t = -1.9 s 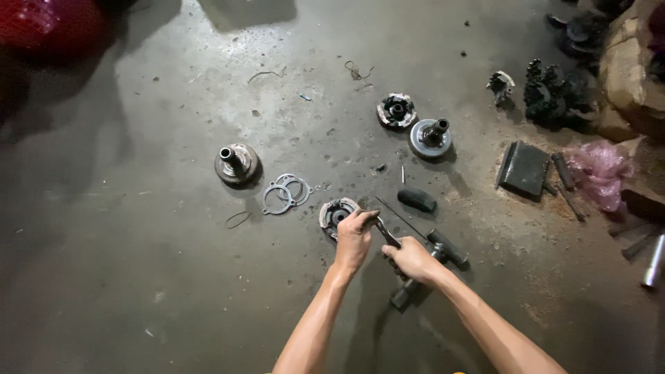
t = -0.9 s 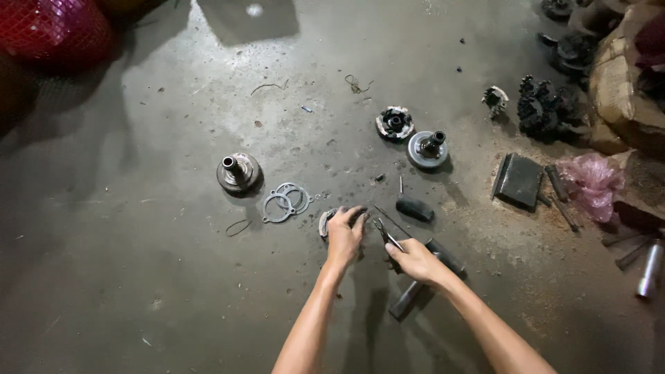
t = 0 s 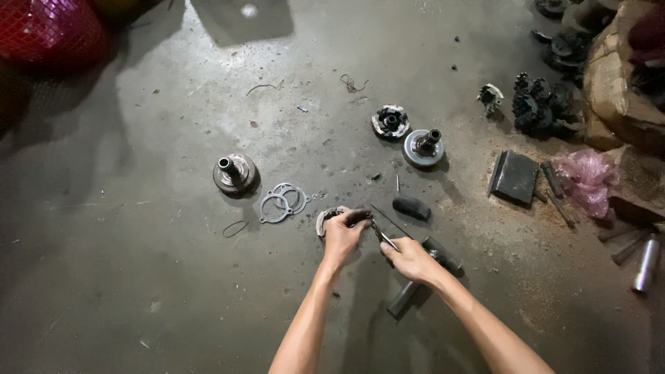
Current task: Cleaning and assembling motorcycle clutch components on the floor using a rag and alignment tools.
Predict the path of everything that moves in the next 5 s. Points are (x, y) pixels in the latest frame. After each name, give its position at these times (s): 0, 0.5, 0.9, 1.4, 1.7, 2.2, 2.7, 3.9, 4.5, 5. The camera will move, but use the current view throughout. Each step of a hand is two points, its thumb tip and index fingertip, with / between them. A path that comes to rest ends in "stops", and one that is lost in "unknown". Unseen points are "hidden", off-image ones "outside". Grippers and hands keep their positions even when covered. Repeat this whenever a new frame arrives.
metal pliers: (386, 241) (386, 241) (386, 239) (387, 236) (397, 233) (397, 236) (389, 225) (393, 234) (391, 234) (388, 244)
small dark clutch spring: (371, 219) (371, 221) (372, 221) (373, 216) (369, 197) hidden hidden (361, 201) stops
small dark clutch spring: (375, 176) (375, 176) (375, 176) (375, 176) (375, 176) (371, 184) (366, 194) (380, 213) (381, 212) (372, 210)
left hand: (369, 225)/(371, 213) (370, 227)/(374, 222) (371, 224)/(376, 220) (372, 218)/(378, 215) (366, 206)/(368, 195) (369, 171)/(368, 168) (363, 193)/(361, 186) (381, 218)/(386, 213) (378, 214)/(387, 210) (368, 216)/(375, 203)
right hand: (384, 247)/(392, 264) (386, 249)/(394, 265) (378, 257)/(384, 260) (378, 257)/(386, 260) (393, 246)/(397, 259) (395, 242)/(388, 251) (386, 232)/(391, 250) (393, 241)/(397, 259) (385, 249)/(391, 262) (390, 254)/(392, 264)

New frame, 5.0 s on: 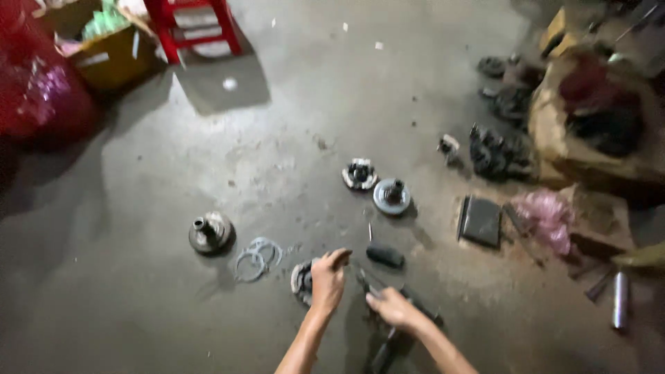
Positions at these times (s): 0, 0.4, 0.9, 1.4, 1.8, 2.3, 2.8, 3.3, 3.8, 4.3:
small dark clutch spring: (347, 257) (348, 259) (353, 263) (356, 267) (357, 269) (364, 265) stops
left hand: (344, 262)/(349, 249) (353, 265)/(351, 256) (348, 263)/(348, 252) (349, 269)/(352, 258) (353, 274)/(357, 267) (359, 269)/(362, 262) (360, 273)/(361, 265) (357, 275)/(363, 271) (361, 275)/(365, 271) (362, 271)/(368, 271)

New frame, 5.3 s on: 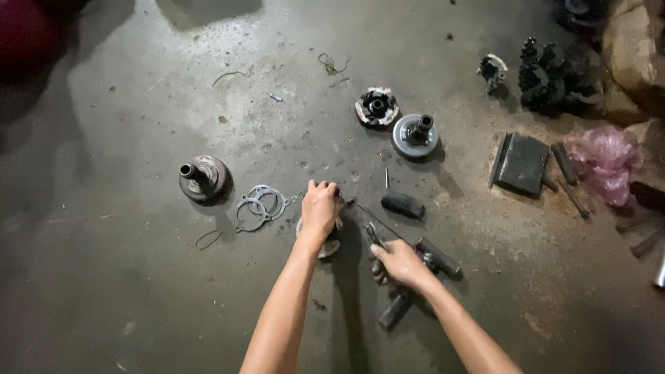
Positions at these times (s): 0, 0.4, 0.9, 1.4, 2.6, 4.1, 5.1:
metal pliers: (376, 240) (384, 235) (408, 235) (384, 255) stops
small dark clutch spring: (319, 304) (319, 304) (352, 241) (362, 219) (372, 230) (352, 221) (375, 229)
left hand: (333, 200)/(336, 195) (331, 273)/(332, 266) (355, 263)/(357, 254) (357, 223)/(357, 216) (369, 238)/(375, 233) (356, 230)/(355, 224) (373, 238)/(373, 228)
right hand: (373, 251)/(374, 266) (380, 248)/(376, 248) (398, 238)/(394, 251) (386, 263)/(390, 280) stops

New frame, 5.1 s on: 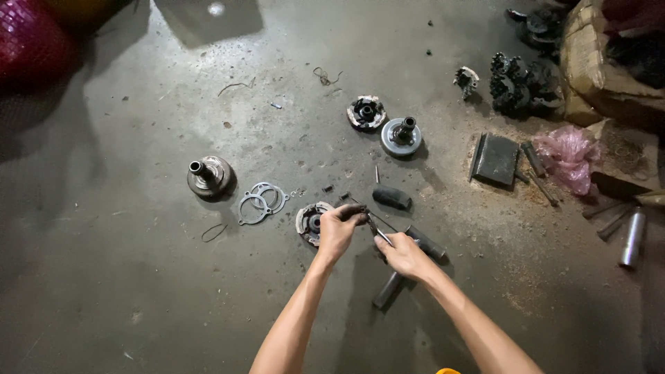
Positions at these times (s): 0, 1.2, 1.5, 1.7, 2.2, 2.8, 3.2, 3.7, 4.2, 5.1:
metal pliers: (379, 234) (381, 235) (381, 235) (381, 231) (357, 214) (346, 216) (374, 233) (360, 225) (340, 210) (384, 239)
round three-shoe clutch assembly: (314, 222) (314, 222) (314, 222) (314, 222) (314, 222) (316, 215) (317, 217) (320, 221) (323, 222) (329, 222)
small dark clutch spring: (367, 213) (371, 214) (370, 215) (365, 204) (338, 225) (304, 235) hidden hidden hidden hidden
left hand: (365, 218)/(365, 208) (363, 218)/(373, 212) (364, 218)/(374, 213) (363, 212)/(369, 207) (336, 228)/(333, 228) (305, 242)/(305, 238) (330, 237)/(325, 231) (336, 244)/(332, 234) (337, 246)/(333, 235) (318, 200)/(325, 185)
right hand: (379, 242)/(384, 260) (371, 250)/(382, 260) (372, 247)/(383, 259) (378, 243)/(382, 260) (343, 230)/(349, 228) (340, 221)/(344, 222) (372, 238)/(372, 232) (352, 224)/(351, 220) (330, 209)/(331, 212) (374, 236)/(374, 238)

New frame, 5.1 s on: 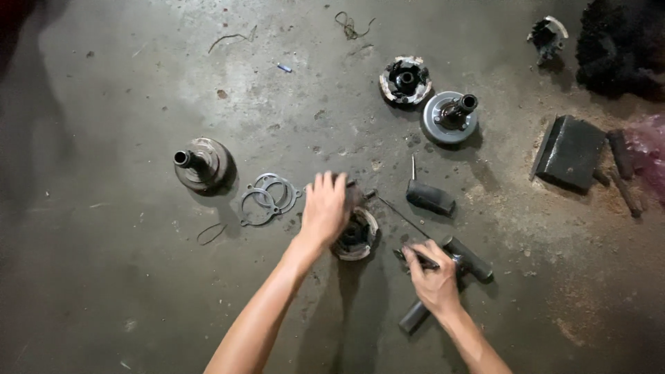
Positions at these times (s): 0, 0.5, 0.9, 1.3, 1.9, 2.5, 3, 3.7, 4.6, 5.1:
metal pliers: (418, 259) (408, 277) (380, 290) (405, 288) (378, 291) (361, 278) (427, 271) (374, 276) (377, 278) (338, 268)
small dark clutch spring: (370, 193) (370, 193) (370, 193) (370, 193) (370, 193) (370, 193) (351, 220) (323, 259) hidden hidden
small dark clutch spring: (351, 183) (325, 223) (328, 252) hidden hidden hidden hidden hidden hidden hidden
left hand: (336, 202)/(345, 184) (329, 225)/(323, 226) (326, 259)/(324, 254) (354, 248)/(352, 242) (358, 249)/(359, 240) (359, 246)/(358, 240) (367, 197)/(365, 189) (321, 268)/(322, 263) (357, 243)/(355, 238) (356, 241)/(356, 237)
right hand: (406, 255)/(405, 255) (399, 246)/(398, 247) (375, 244)/(372, 229) (396, 244)/(395, 249) (369, 231)/(368, 235) (362, 235)/(367, 237) (409, 252)/(411, 253) (376, 234)/(376, 216) (393, 245)/(388, 248) (357, 225)/(360, 224)

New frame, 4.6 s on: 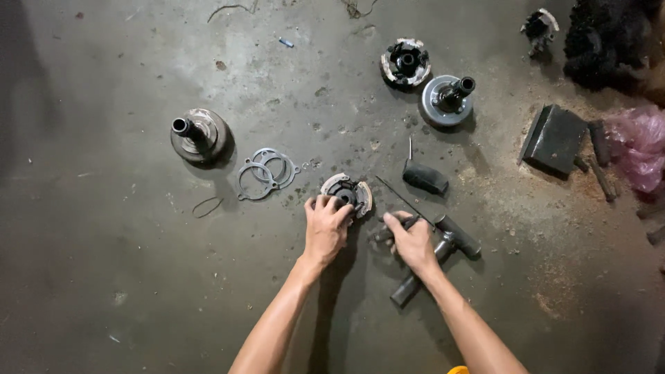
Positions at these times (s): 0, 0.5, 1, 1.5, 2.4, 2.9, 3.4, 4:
metal pliers: (394, 230) (378, 197) (413, 168) (408, 218) stops
round three-shoe clutch assembly: (345, 197) (345, 196) (347, 196) (349, 198) (354, 210) (354, 212) (359, 212) (360, 213)
thin metal pick rod: (404, 202) (404, 202) (404, 202) (404, 202) (366, 223) (353, 219) (343, 236) (346, 238)
left hand: (354, 215)/(353, 209) (353, 213)/(353, 210) (355, 219)/(353, 208) (348, 235)/(338, 180) (356, 241)/(333, 192) (345, 229)/(329, 196) (342, 225)/(333, 200) (344, 223)/(338, 204)
right hand: (390, 217)/(385, 221) (360, 193)/(362, 192) (402, 177)/(414, 165) (400, 202)/(407, 193) (377, 219)/(378, 216) (370, 221)/(376, 216) (364, 238)/(364, 236) (367, 237)/(364, 237)

